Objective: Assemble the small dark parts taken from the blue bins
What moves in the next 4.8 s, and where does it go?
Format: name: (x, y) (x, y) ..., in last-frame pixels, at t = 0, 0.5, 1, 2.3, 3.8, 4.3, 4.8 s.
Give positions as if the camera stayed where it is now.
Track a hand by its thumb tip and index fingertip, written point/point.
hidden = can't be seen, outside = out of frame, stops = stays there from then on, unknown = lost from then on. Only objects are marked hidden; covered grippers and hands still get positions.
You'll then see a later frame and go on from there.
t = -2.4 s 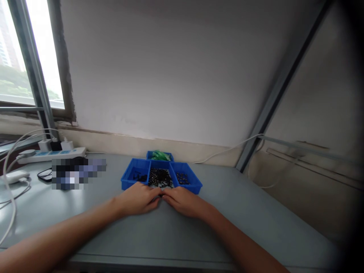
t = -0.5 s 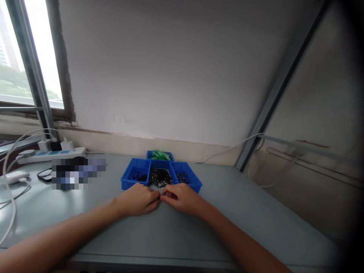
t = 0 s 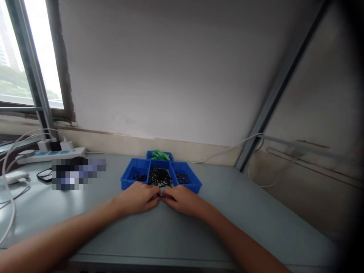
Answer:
left hand: (157, 199)/(156, 199) (159, 197)/(158, 199) (157, 198)/(155, 199) (144, 174)/(141, 176) (157, 204)/(155, 205) (156, 204)/(153, 205) (156, 200)/(153, 201)
right hand: (164, 199)/(164, 203) (165, 197)/(165, 202) (166, 199)/(167, 203) (162, 199)/(158, 190) (164, 203)/(164, 203) stops

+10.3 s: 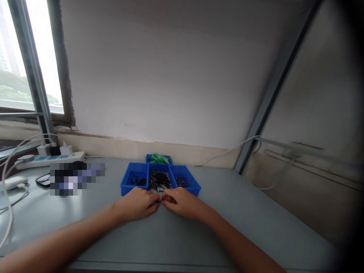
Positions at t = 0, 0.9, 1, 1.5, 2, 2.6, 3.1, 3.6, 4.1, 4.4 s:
small black screw: hidden hidden hidden hidden hidden (161, 200) (160, 203) (160, 207) (160, 204) (161, 204)
left hand: (157, 204)/(154, 206) (157, 202)/(154, 205) (156, 202)/(153, 205) (155, 199)/(154, 201) (142, 179)/(140, 182) (158, 214)/(154, 215) (156, 208)/(153, 210) (157, 211)/(156, 212) (157, 207)/(154, 209) (158, 207)/(155, 208)
right hand: (165, 203)/(164, 205) (165, 201)/(166, 205) (164, 200)/(166, 206) (165, 197)/(161, 200) (164, 204)/(158, 197) (165, 202)/(160, 202) (166, 205)/(162, 207) stops

